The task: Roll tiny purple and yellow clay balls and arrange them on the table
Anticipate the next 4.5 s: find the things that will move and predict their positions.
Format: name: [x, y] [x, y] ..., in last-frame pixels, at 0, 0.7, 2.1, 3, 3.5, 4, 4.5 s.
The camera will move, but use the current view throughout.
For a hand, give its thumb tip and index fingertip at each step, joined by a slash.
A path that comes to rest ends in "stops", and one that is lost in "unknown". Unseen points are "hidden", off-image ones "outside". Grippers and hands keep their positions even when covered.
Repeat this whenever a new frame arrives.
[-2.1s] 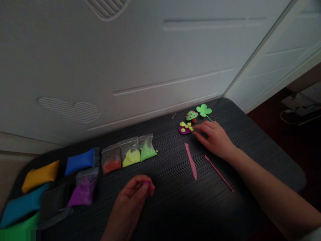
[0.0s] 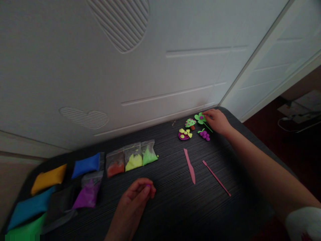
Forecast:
purple clay ball: [202, 118] [199, 140] [198, 144] stops
piece of purple clay: [148, 186] [150, 185] [150, 190] [170, 215] [170, 217] [164, 199] [164, 211]
left hand: [151, 186]/[151, 184] [152, 186]/[152, 183] [150, 190]/[156, 189] [121, 183]/[135, 183] [122, 182]/[138, 184] stops
right hand: [206, 116]/[202, 115] [202, 142]/[200, 138] [156, 195]/[148, 187] [180, 238]/[168, 219] outside/[169, 217] [168, 206]/[162, 198] [165, 210]/[161, 200]

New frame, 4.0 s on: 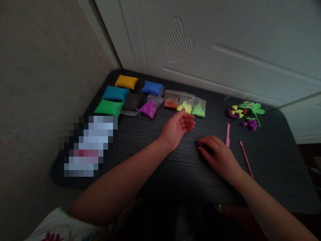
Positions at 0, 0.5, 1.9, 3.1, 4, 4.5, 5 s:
left hand: [185, 109]/[193, 118] [185, 109]/[194, 118] [181, 106]/[185, 118] stops
right hand: [202, 149]/[197, 142] [203, 148]/[199, 142] [185, 139]/[192, 142] [178, 150]/[185, 153] [180, 144]/[186, 146] stops

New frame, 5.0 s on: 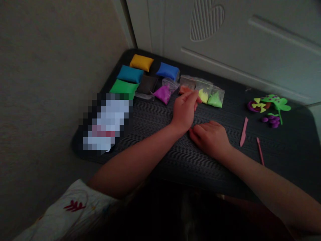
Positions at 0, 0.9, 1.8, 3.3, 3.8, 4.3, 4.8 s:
piece of purple clay: hidden [200, 141] [207, 140] [214, 128] stops
pink plastic clay knife: [244, 132] [244, 132] hidden [219, 133] [216, 133] stops
left hand: [198, 90]/[199, 103] [197, 89]/[199, 102] [199, 92]/[201, 102] [211, 131]/[208, 133] stops
right hand: [191, 131]/[197, 135] [192, 127]/[198, 131] [218, 113]/[221, 122] [221, 140]/[220, 136] [219, 142]/[217, 137] [218, 143]/[217, 138] [217, 142]/[215, 139]

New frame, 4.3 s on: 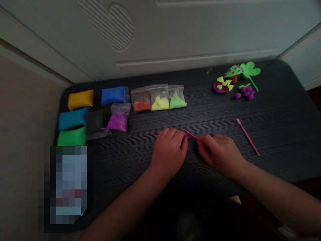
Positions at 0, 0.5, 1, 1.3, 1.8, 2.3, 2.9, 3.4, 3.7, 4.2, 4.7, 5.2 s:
pink plastic clay knife: [194, 137] [193, 136] [195, 138] [195, 136] [195, 134] [193, 138] [204, 130] [213, 119] stops
tiny purple clay ball: hidden hidden hidden hidden [189, 127] [186, 131] [174, 124] [172, 121] [171, 121] [171, 121] [171, 121] [175, 123]
left hand: [187, 139]/[185, 140] [187, 138]/[185, 139] [187, 138]/[184, 140] [187, 138]/[185, 140] [186, 137]/[184, 131] [186, 133]/[188, 128] [172, 123]/[174, 119] [169, 121]/[171, 114] [171, 123]/[170, 112] [166, 124]/[164, 114] [169, 122]/[171, 115] [172, 124]/[170, 113]
right hand: [200, 146]/[197, 141] [198, 145]/[196, 142] [200, 144]/[198, 141] [200, 143]/[197, 138] [201, 142]/[197, 136] [200, 146]/[192, 137] [208, 138]/[202, 131] [213, 126]/[212, 119] stops

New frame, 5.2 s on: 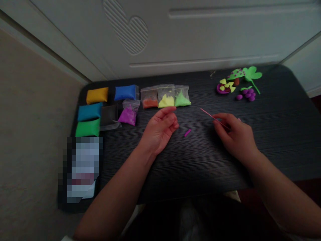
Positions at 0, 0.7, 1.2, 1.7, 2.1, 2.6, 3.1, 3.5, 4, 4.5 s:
pink plastic clay knife: [214, 118] [212, 120] [210, 121] [209, 124] [200, 136] [195, 134] [195, 134] [194, 135] [193, 135] [200, 133]
tiny purple clay ball: [179, 118] [183, 120] [188, 122] stops
left hand: [177, 118]/[175, 108] [183, 123]/[186, 116] [188, 124]/[192, 118] [186, 126]/[189, 119] [186, 132]/[186, 132] [184, 132]/[189, 129] [184, 132]/[188, 130] [185, 132]/[187, 131] [189, 136]/[183, 135] [187, 137]/[184, 137]
right hand: [215, 125]/[213, 117] [213, 126]/[210, 119] [212, 126]/[209, 120] [211, 130]/[207, 125] [203, 144]/[196, 134] [202, 145]/[196, 135] [201, 146]/[195, 135] [200, 145]/[193, 135] [199, 145]/[194, 135] [204, 141]/[198, 131]

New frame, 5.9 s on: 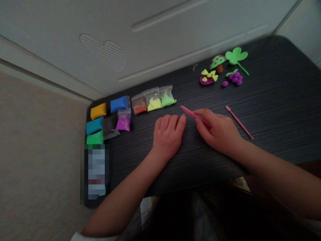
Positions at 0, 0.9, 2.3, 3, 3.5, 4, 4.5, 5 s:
piece of purple clay: hidden hidden [170, 154] [172, 150] [177, 130] [177, 132] stops
pink plastic clay knife: [197, 117] [200, 115] [204, 117] [200, 118] [193, 122] [190, 134] [187, 135] [187, 136]
left hand: [181, 125]/[185, 115] [183, 124]/[184, 115] [174, 135]/[175, 132] [173, 153]/[172, 149] [178, 133]/[175, 134] [178, 137]/[174, 134] stops
right hand: [199, 122]/[194, 112] [199, 120]/[196, 112] [202, 123]/[201, 113] [198, 123]/[196, 114] [195, 127]/[195, 123] [191, 138]/[193, 136] [191, 141]/[192, 139] [190, 141]/[191, 140]

